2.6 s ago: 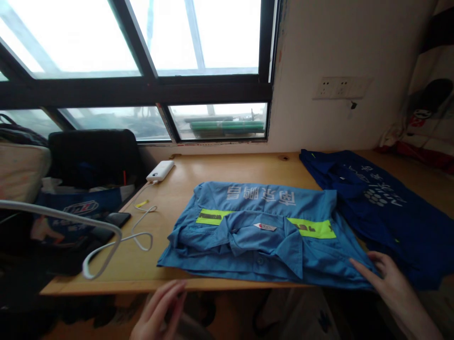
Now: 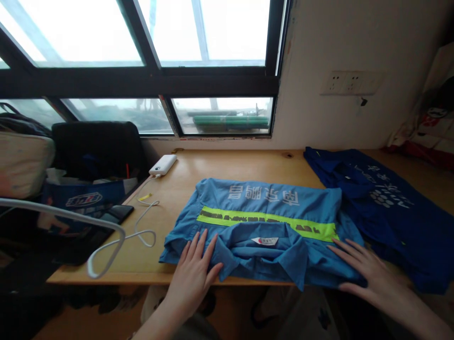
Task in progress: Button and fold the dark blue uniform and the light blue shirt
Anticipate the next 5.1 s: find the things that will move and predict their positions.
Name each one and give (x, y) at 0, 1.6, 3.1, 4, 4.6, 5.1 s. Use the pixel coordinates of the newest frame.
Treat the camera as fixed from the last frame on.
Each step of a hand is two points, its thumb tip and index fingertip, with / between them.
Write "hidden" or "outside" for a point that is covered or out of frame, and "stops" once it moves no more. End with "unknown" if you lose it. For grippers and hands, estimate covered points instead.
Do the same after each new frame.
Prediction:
light blue shirt with neon yellow stripe: (264, 227) (247, 216) (390, 177) (381, 158) (373, 161) (405, 185)
left hand: (220, 260)/(219, 235) (216, 260)/(218, 262) (281, 184)/(286, 191) (361, 188)/(348, 182) (306, 198)/(306, 197) (263, 183)/(266, 181)
right hand: (342, 282)/(329, 248) (335, 245)/(330, 236) unknown

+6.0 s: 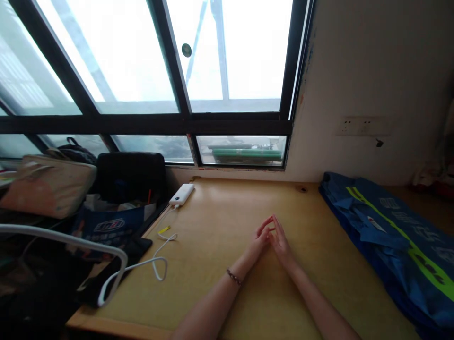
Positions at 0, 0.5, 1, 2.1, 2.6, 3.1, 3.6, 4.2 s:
left hand: (269, 228)/(274, 219) (279, 238)/(277, 221) (279, 238)/(281, 231) (278, 237)/(281, 236) stops

